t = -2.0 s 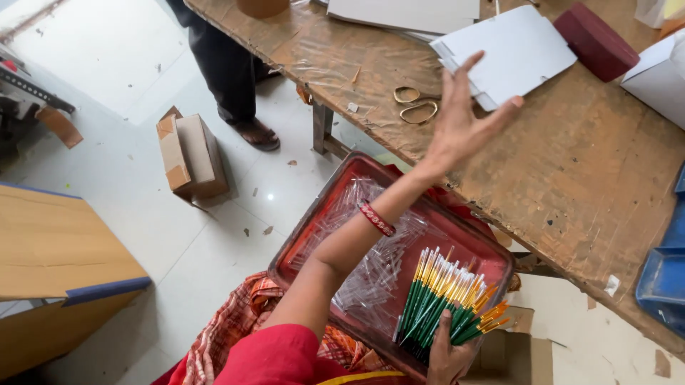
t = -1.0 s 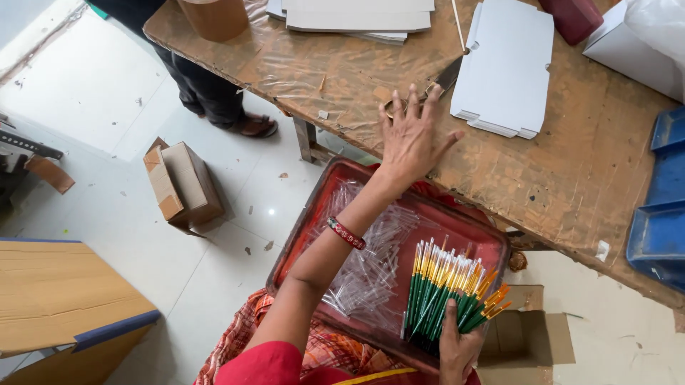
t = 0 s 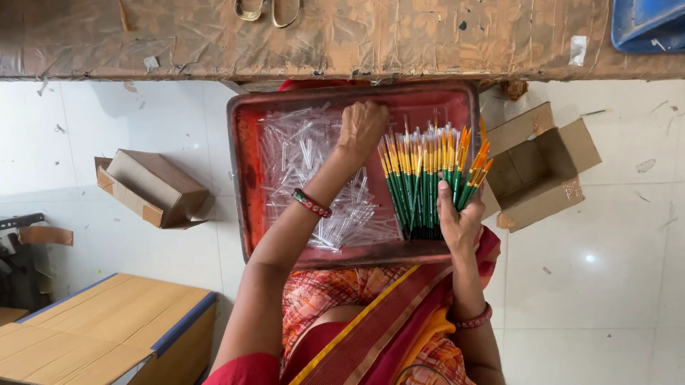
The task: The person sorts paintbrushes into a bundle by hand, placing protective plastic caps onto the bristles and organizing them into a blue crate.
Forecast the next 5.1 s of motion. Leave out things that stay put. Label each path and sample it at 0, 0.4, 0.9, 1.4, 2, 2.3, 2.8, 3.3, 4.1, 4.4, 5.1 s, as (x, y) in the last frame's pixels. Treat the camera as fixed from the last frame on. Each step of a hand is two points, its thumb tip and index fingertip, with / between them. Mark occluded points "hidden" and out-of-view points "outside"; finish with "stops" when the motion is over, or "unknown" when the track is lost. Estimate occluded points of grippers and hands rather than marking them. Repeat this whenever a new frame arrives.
bundle of green paintbrushes: (467, 184) (476, 184) (466, 201) (463, 208) (468, 182) (462, 202) (436, 183) (455, 182) (456, 197) (453, 208) (449, 192)
clear plastic brush cap: hidden hidden hidden hidden hidden hidden hidden hidden (404, 148) (392, 125) hidden
left hand: (373, 118)/(375, 117) (369, 119)/(369, 122) (402, 146)/(409, 137) (402, 140)/(419, 138) (405, 154)/(407, 145) (395, 130)/(415, 128) (405, 165)/(404, 143) (380, 206)/(382, 213) (396, 158)/(406, 142) (387, 134)/(407, 129) (399, 157)/(405, 148)
right hand: (445, 182)/(454, 166) (448, 185)/(440, 177) (430, 205)/(431, 198) (423, 211)/(428, 203) (439, 187)/(436, 174) (428, 208)/(426, 203) (429, 187)/(436, 184) (432, 186)/(425, 183) (429, 202)/(428, 195) (417, 216)/(415, 210) (421, 199)/(414, 188)

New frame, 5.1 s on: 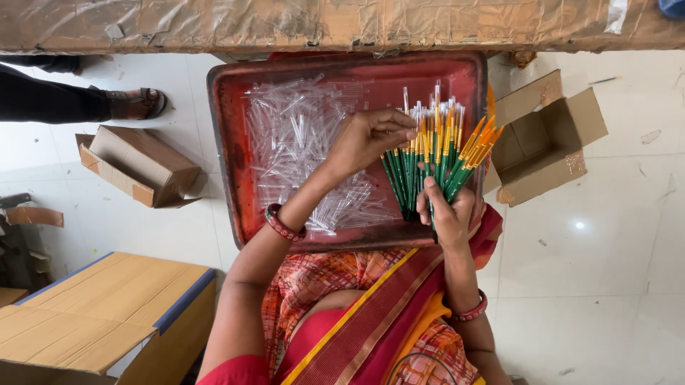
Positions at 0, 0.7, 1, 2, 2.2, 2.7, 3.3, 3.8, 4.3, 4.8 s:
bundle of green paintbrushes: (460, 171) (444, 169) (465, 157) (458, 183) (455, 176) (467, 157) (454, 183) (445, 163) (450, 158) (451, 181)
clear plastic brush cap: hidden hidden hidden (407, 102) (415, 133) hidden hidden hidden hidden hidden
left hand: (408, 134)/(414, 124) (399, 120)/(394, 120) (367, 113)/(347, 112) (406, 113)/(422, 111) (420, 148)/(413, 149) (360, 143)/(368, 144) (402, 104)/(416, 103) (377, 115)/(373, 110) (359, 138)/(353, 143) (387, 88)/(402, 84)
right hand: (431, 179)/(422, 167) (425, 175)/(425, 168) (448, 163)/(451, 150) (421, 192)/(418, 185) (423, 182)/(421, 175) (446, 165)/(446, 148) (423, 190)/(413, 188) (432, 165)/(431, 158) (439, 170)/(430, 159) (417, 194)/(415, 189)

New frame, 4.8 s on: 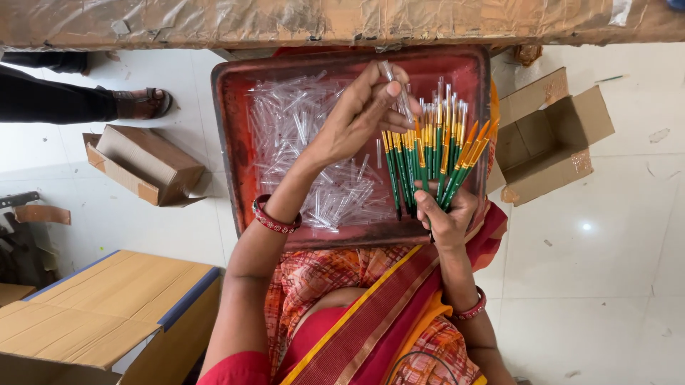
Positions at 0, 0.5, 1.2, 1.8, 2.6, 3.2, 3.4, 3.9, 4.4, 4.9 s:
bundle of green paintbrushes: (456, 178) (455, 177) (458, 158) (454, 167) (441, 170) (450, 172) (443, 161) (460, 156) (438, 172) (441, 173)
clear plastic brush cap: hidden hidden hidden hidden hidden hidden hidden hidden (406, 98) (419, 132)
left hand: (390, 84)/(406, 80) (385, 79)/(397, 75) (403, 120)/(398, 116) (419, 136)/(422, 141) (410, 125)/(417, 100) (418, 132)/(421, 137) (399, 123)/(397, 121) (387, 131)/(378, 121) (401, 104)/(419, 102) (421, 137)/(421, 142)
right hand: (421, 191)/(419, 186) (422, 192)/(421, 188) (445, 167)/(434, 155) (427, 180)/(423, 176) (431, 177)/(419, 171) (425, 181)/(416, 174) (429, 167)/(431, 162) (456, 169)/(439, 158) (427, 188)/(415, 179) (428, 184)/(412, 178)

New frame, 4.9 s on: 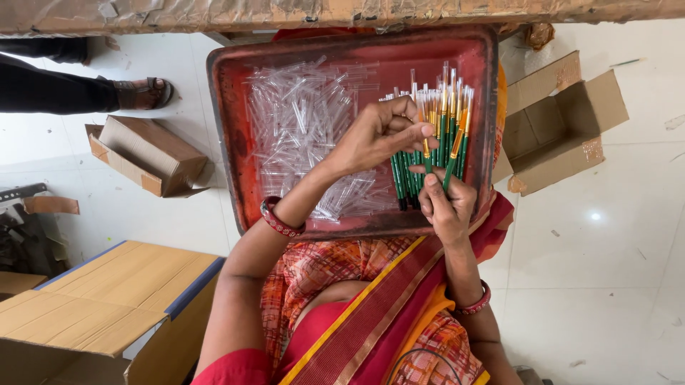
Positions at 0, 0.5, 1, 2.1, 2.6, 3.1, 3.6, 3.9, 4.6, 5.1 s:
bundle of green paintbrushes: (444, 164) (476, 145) (426, 161) hidden hidden hidden hidden hidden hidden hidden
left hand: (424, 127)/(423, 132) (379, 156)/(366, 150) (407, 95)/(424, 88) (397, 151)/(400, 148) (417, 134)/(411, 120) (449, 134)/(451, 112) (463, 141)/(471, 117) (462, 143)/(468, 120) (452, 152)/(452, 134) (454, 145)/(455, 128)
right hand: (431, 175)/(415, 169) (453, 157)/(462, 139) (428, 181)/(416, 174) (555, 106)/(572, 83) outside outside outside outside unknown

